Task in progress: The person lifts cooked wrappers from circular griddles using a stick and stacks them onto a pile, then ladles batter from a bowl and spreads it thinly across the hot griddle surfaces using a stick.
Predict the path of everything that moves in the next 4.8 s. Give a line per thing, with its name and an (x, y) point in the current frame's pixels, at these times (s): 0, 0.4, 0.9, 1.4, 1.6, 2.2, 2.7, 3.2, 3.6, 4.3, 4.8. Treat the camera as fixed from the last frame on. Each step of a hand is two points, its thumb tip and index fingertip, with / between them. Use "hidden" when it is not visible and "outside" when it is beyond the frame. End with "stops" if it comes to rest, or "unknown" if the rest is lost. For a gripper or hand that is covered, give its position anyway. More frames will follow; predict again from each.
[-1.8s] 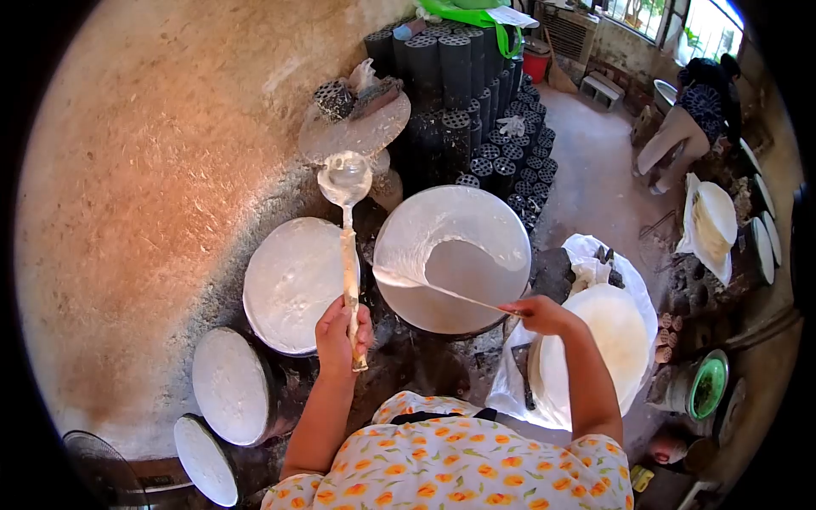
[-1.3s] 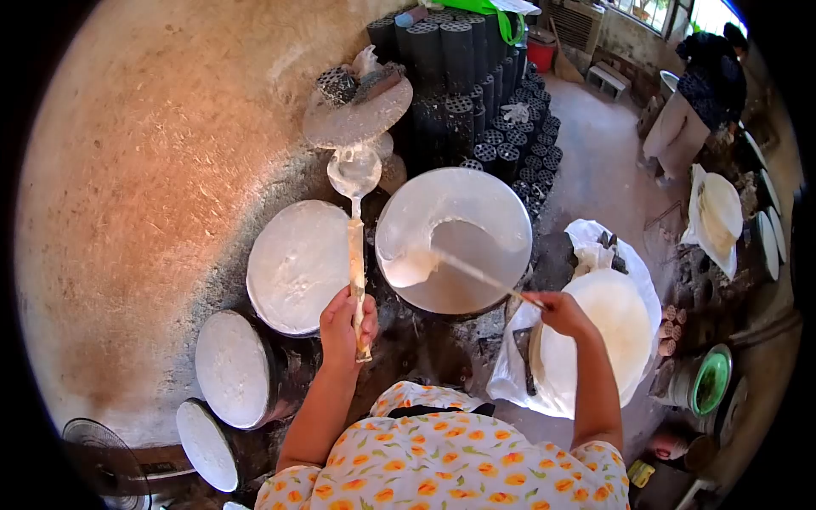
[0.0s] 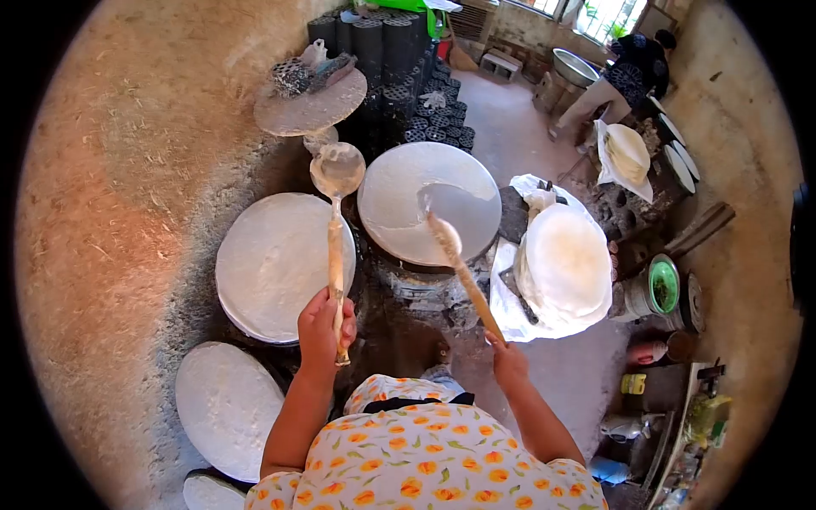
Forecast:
metal ladle with wooden handle: (337, 242) (370, 223) (396, 208) (391, 215) (405, 213) (401, 228) (389, 228) (409, 269) (420, 200) (386, 219) (295, 239)
flat wooden spreading stick: (468, 283) (450, 286) (482, 258) (491, 207) (477, 223) (459, 218) (446, 235) (444, 264) (468, 195) (460, 187) (490, 247)
left hand: (335, 300)/(347, 290) (370, 280)/(382, 280) (400, 262)/(411, 260) (399, 270)/(406, 268) (410, 266)/(416, 261) (402, 278)/(410, 271) (391, 265)/(398, 262) (415, 300)/(421, 300) (421, 230)/(426, 235) (385, 253)/(393, 247) (285, 305)/(300, 281)
right hand: (495, 351)/(486, 334) (498, 351)/(489, 331) (520, 318)/(509, 299) (510, 267)/(504, 242) (497, 273)/(488, 246) (489, 280)/(480, 254) (493, 285)/(477, 263) (472, 331)/(463, 297) (494, 262)/(488, 233) (503, 257)/(493, 226) (496, 300)/(494, 269)

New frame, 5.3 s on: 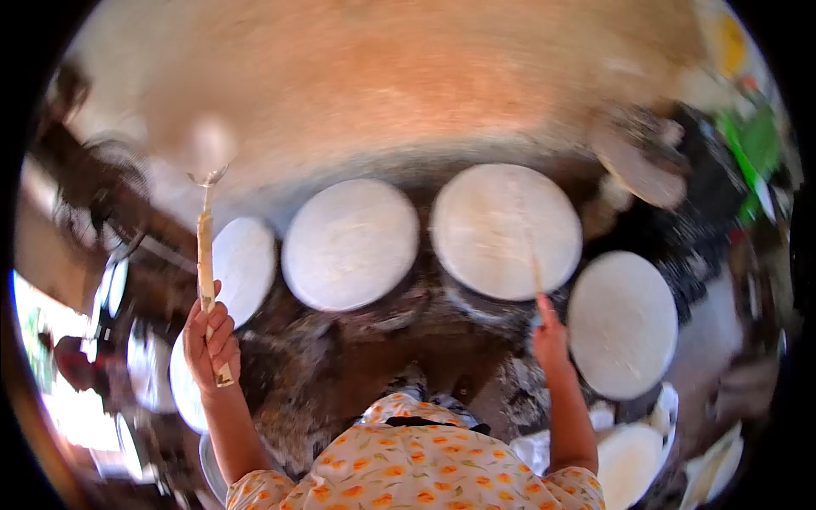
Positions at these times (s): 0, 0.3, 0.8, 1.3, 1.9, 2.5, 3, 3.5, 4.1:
metal ladle with wooden handle: (205, 242) (136, 406) (267, 474) (260, 467) (259, 462) (259, 462) (259, 462) hidden hidden
flat wooden spreading stick: (537, 274) (485, 269) (302, 327) (303, 329) (320, 330) (309, 316) (302, 316) (304, 311) (345, 318)
thin round white wrapper: (242, 270) (242, 270) (242, 270) (242, 270) (242, 270) (203, 277) (185, 279) (156, 275) (152, 292)
left hand: (200, 312)/(214, 284) (151, 432)/(148, 417) (251, 475)/(255, 473) (257, 453)/(260, 452) (255, 401)/(259, 400) (265, 275)/(260, 267) (236, 271)/(234, 268) (159, 272)/(157, 267) (147, 269)/(151, 259)
right hand: (541, 328)/(542, 295) (507, 342)/(502, 309) (331, 372)/(320, 340) (328, 369)/(319, 334) (359, 365)/(343, 336) (341, 362)/(332, 332) (340, 369)/(332, 340) (341, 371)/(335, 342) (368, 397)/(369, 361)

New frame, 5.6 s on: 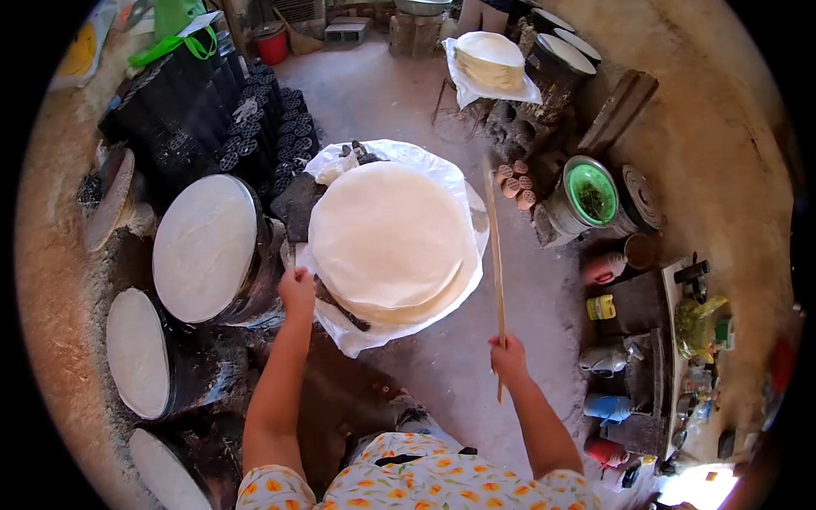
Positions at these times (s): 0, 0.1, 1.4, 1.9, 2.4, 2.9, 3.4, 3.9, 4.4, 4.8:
flat wooden spreading stick: (497, 280) (492, 250) (444, 268) (271, 371) (262, 393) (259, 387) (258, 385) (257, 386) (241, 389) (223, 397)
left hand: (308, 274)/(306, 271) (310, 305)/(312, 303) outside outside outside outside outside outside outside outside
right hand: (496, 349)/(492, 342) (482, 316)/(477, 310) (446, 315)/(441, 294) (324, 413)/(310, 402) (323, 435)/(305, 430) (326, 435)/(310, 431) (324, 435)/(311, 429) (324, 435)/(310, 430) (308, 430)/(294, 426) (294, 434)/(281, 430)

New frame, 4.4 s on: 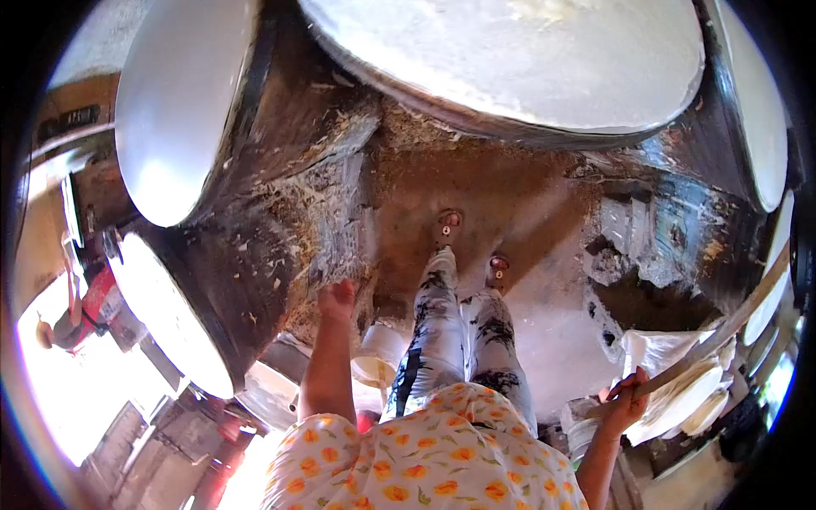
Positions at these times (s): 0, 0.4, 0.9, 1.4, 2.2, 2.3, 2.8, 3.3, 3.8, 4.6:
flat wooden spreading stick: (708, 347) (718, 324) (720, 319) (729, 304) (407, 344) (346, 391) (299, 371) (323, 368) (340, 390) (332, 382)
thin round white wrapper: (172, 315) (172, 315) (172, 315) (172, 315) (172, 315) (172, 315) (172, 315) (172, 315) (174, 332) (124, 358)
left hand: (333, 283)/(342, 280) (316, 275)/(320, 267) (317, 274)/(318, 266) (338, 272)/(346, 267) (375, 397)/(379, 393) (361, 397)/(363, 389) (288, 396)/(289, 383) (298, 411)/(299, 398) (235, 409)/(210, 407) (121, 421)/(122, 421)
right hand: (628, 385)/(637, 368) (635, 377)/(643, 356) (633, 377)/(642, 356) (642, 383)/(651, 366) (531, 405)/(497, 385) (477, 439)/(430, 422) (411, 436)/(357, 394) (434, 419)/(378, 377) (454, 434)/(395, 401) (458, 453)/(414, 424)

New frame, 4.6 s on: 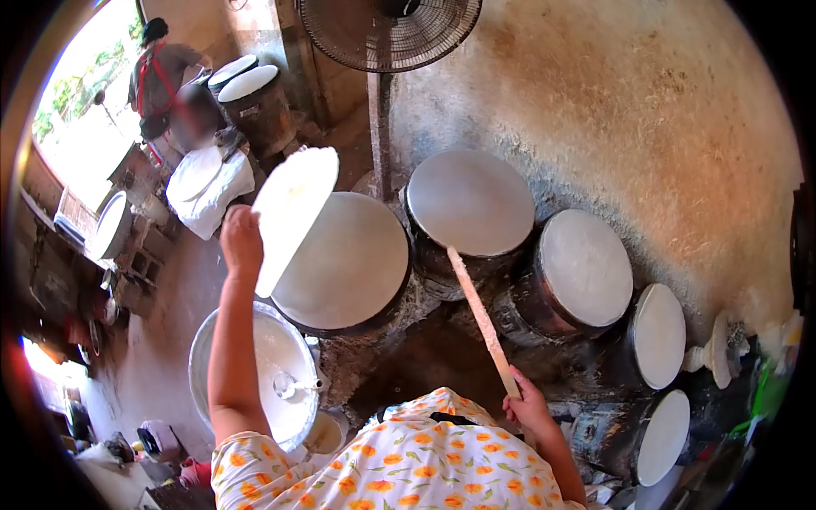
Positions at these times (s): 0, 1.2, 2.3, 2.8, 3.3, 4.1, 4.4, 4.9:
metal ladle with wooden handle: (297, 386) (297, 386) (297, 386) (297, 386) (296, 379) (249, 379) (217, 385) (153, 415)
flat wooden spreading stick: (490, 338) outside outside (588, 371) (401, 293) (402, 287) (383, 283) (338, 273)
thin round white wrapper: (293, 214) outside outside hidden hidden hidden hidden hidden
left hand: (253, 215)/(251, 217) outside (555, 465)/(554, 466) (344, 444)/(350, 446) (302, 368)/(315, 360) (241, 379)/(241, 380) (217, 397)/(219, 394) (160, 448)/(163, 443)
right hand: (510, 402)/(509, 368) outside outside (566, 433)/(579, 412) (431, 356)/(425, 329) (434, 356)/(426, 327) (418, 342)/(409, 317) (387, 320)/(372, 299)

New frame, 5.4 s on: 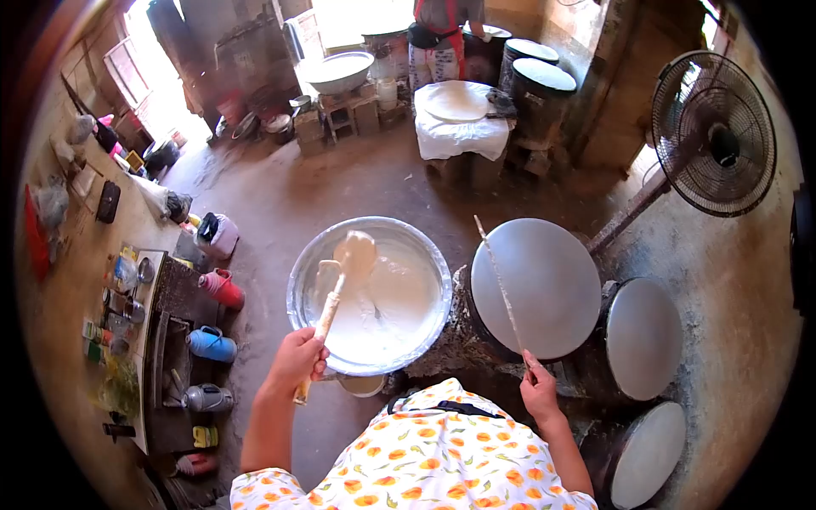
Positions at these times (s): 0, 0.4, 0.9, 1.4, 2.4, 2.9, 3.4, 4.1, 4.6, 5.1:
metal ladle with wooden handle: (331, 306) (399, 282) (666, 303) (670, 356) (675, 311) (669, 300) (677, 276) (666, 283) (664, 292) (656, 298)
flat wooden spreading stick: (506, 303) (502, 305) (659, 338) (654, 408) (666, 368) (656, 342) (658, 335) (659, 353) (649, 331) (641, 360)
left hand: (322, 339)/(326, 345) (385, 311)/(389, 316) (651, 328)/(646, 336) (649, 363)/(652, 359) (654, 323)/(652, 328) (649, 314)/(647, 318) (660, 290)/(665, 295) (651, 302)/(653, 308) (651, 314)/(653, 319) (645, 324)/(646, 324)
right hand: (527, 378)/(528, 354) (533, 392)/(528, 367) (620, 420)/(645, 395) (606, 459)/(631, 445) (636, 407)/(652, 392) (633, 381)/(647, 365) (637, 383)/(647, 365) (647, 394)/(654, 378) (646, 386)/(648, 367) (651, 413)/(647, 395)

